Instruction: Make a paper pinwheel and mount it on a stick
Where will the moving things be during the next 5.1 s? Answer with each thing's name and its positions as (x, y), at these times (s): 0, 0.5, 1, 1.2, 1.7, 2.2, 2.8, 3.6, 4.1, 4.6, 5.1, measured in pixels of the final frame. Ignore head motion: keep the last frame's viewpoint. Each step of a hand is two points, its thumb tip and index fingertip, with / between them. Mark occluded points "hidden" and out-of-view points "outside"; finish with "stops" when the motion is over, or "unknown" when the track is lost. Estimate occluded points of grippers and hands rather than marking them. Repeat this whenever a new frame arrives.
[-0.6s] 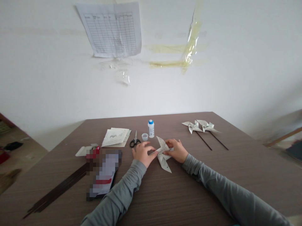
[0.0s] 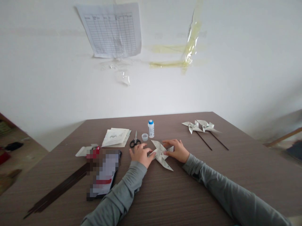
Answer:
thin dark brown stick: hidden hidden hidden hidden hidden hidden (92, 165) (124, 158) (140, 154) stops
thin dark brown stick: hidden hidden hidden hidden hidden hidden (56, 203) (63, 194) stops
left hand: (152, 153)/(153, 154) (150, 165)/(149, 153) (150, 165)/(148, 152) (146, 161)/(146, 153) (91, 162)/(97, 164) (93, 163)/(97, 167) (94, 160)/(97, 166) (143, 146)/(144, 148) (140, 150)/(142, 152) (136, 156)/(137, 157) (135, 156)/(138, 159)
right hand: (163, 154)/(160, 143) (168, 156)/(166, 142) (169, 160)/(167, 144) (169, 160)/(167, 144) (169, 159)/(167, 145) (169, 159)/(167, 145) (169, 159)/(167, 145) (170, 159)/(167, 145) (169, 157)/(167, 145) (162, 149)/(161, 144) (161, 155)/(159, 151)

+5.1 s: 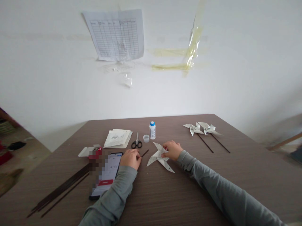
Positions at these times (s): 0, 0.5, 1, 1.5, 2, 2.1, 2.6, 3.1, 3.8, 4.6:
white paper pinwheel: (161, 156) (165, 155) (169, 158) (168, 159) (168, 156) (169, 157) (169, 155) (168, 151) (168, 151) (168, 159)
thin dark brown stick: (141, 157) (141, 151) (142, 152) (146, 154) (153, 153) (153, 153) (155, 154) (157, 154) (157, 154) (155, 164)
left hand: (137, 157)/(140, 160) (136, 152)/(141, 151) (138, 154)/(143, 152) (143, 156)/(147, 153) (149, 155)/(152, 156) (150, 154)/(152, 156) (150, 155)/(155, 154) (151, 155)/(156, 155) (151, 156)/(155, 155) (150, 164)/(151, 164)
right hand: (162, 157)/(161, 153) (166, 155)/(165, 154) (168, 154)/(167, 157) (167, 154)/(166, 156) (167, 150)/(168, 153) (167, 150)/(169, 153) (169, 149)/(168, 150) (169, 147)/(167, 147) (167, 149)/(167, 147) (168, 160)/(168, 159)

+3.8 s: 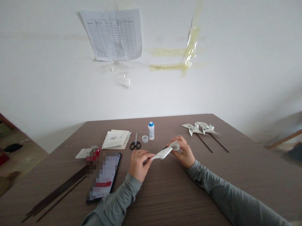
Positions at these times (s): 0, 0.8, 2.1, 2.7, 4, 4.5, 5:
white paper pinwheel: (167, 151) (166, 160) (167, 160) (165, 162) stops
thin dark brown stick: (155, 155) (154, 165) stops
left hand: (149, 157)/(154, 156) (149, 165)/(150, 165) (147, 163)/(149, 163) (141, 166)/(145, 167) (142, 166)/(144, 167) stops
right hand: (166, 149)/(165, 148) (167, 161)/(167, 160) (164, 159)/(167, 157) (164, 163)/(166, 162) (164, 163)/(165, 161) (166, 162)/(162, 159) (165, 161)/(160, 159)

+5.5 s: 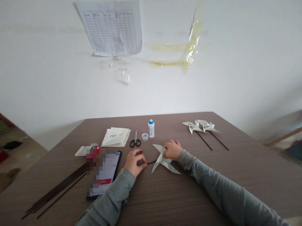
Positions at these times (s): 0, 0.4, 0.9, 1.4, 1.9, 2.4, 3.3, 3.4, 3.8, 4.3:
white paper pinwheel: (163, 158) (163, 156) (161, 154) (161, 151) (161, 148) (163, 146) (164, 138) (164, 138) (160, 128) (166, 129)
thin dark brown stick: (152, 162) (152, 161) (152, 161) (153, 160) (152, 159) (154, 156) (155, 150) (155, 150) (154, 144) (161, 146)
left hand: (143, 164)/(145, 164) (143, 164)/(145, 164) (143, 166)/(144, 167) (145, 168)/(143, 160) (146, 168)/(143, 164) (145, 164)/(145, 164) (146, 159)/(146, 160) (146, 158)/(146, 160) (149, 150)/(149, 153) (157, 152)/(157, 153)
right hand: (164, 158)/(160, 156) (163, 158)/(163, 156) (161, 153)/(162, 153) (160, 152)/(161, 148) (159, 149)/(163, 147) (162, 145)/(164, 143) unknown

